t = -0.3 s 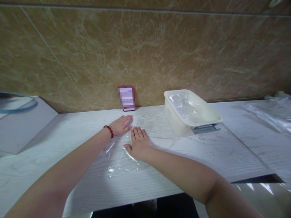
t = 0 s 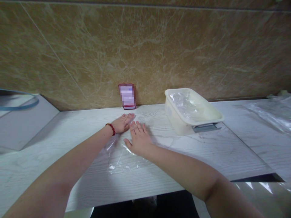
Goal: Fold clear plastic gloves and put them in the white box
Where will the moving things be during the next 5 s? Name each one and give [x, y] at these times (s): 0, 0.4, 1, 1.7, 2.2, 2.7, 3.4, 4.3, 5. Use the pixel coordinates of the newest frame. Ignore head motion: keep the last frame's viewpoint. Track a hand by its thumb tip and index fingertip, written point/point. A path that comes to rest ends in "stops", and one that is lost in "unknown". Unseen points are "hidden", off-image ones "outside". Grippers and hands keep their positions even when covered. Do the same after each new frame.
left hand: [131, 125]/[135, 117] [132, 124]/[135, 117] [132, 125]/[135, 116] [115, 122]/[115, 118] [112, 120]/[114, 116] [109, 127]/[111, 121] [126, 145]/[131, 131] [118, 125]/[121, 119] [122, 136]/[126, 127]
right hand: [124, 140]/[131, 125] [118, 160]/[121, 141] [105, 208]/[105, 177] [122, 146]/[124, 134] unknown

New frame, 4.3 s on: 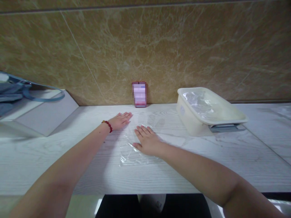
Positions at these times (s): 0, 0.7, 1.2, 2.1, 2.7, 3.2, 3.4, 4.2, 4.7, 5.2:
left hand: [129, 121]/[132, 115] [134, 131]/[137, 123] [127, 118]/[129, 113] [119, 137]/[120, 127] [125, 160]/[129, 140] unknown

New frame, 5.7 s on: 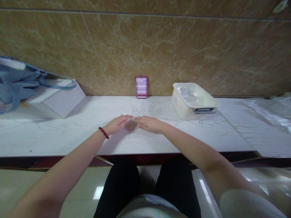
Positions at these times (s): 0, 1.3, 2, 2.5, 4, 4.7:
left hand: [130, 122]/[133, 118] [137, 126]/[142, 118] [123, 106]/[122, 104] [124, 113]/[122, 113] [121, 114]/[120, 114] [122, 112]/[123, 114]
right hand: [139, 127]/[135, 123] [145, 126]/[142, 118] [146, 102]/[143, 103] [135, 119]/[135, 113] [136, 120]/[135, 115] [133, 130]/[131, 123]

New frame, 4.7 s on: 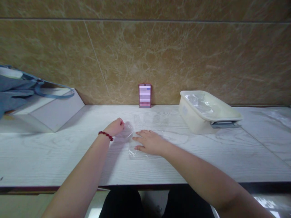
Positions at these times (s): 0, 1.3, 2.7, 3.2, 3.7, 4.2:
left hand: [123, 124]/[123, 126] [122, 127]/[121, 122] [128, 121]/[124, 118] [130, 121]/[125, 118] [132, 122]/[127, 119] [134, 125]/[130, 120]
right hand: [135, 149]/[133, 139] [135, 143]/[133, 139] [133, 141]/[133, 139] [135, 137]/[135, 137] [138, 133]/[136, 126] [138, 132]/[135, 122]

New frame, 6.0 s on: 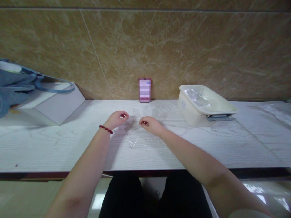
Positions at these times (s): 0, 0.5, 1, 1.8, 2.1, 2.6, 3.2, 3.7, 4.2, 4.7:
left hand: [129, 117]/[129, 118] [129, 119]/[130, 118] [132, 127]/[136, 123] [135, 134]/[139, 125] [134, 137]/[139, 125] [134, 138]/[139, 123] [133, 138]/[137, 121] [133, 138]/[137, 120] unknown
right hand: [143, 125]/[139, 126] [141, 123]/[142, 126] [142, 126]/[143, 126] [144, 126]/[144, 126] [145, 125]/[144, 125] [147, 125]/[144, 125] [147, 124]/[145, 125] [138, 128]/[138, 122] [133, 142]/[134, 127] [136, 140]/[135, 127]

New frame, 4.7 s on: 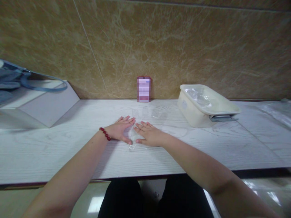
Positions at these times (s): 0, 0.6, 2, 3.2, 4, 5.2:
clear plastic glove: [145, 128] [144, 129] [144, 129] [147, 128] [152, 127] [151, 128]
left hand: [130, 143]/[136, 121] [133, 133]/[136, 119] unknown

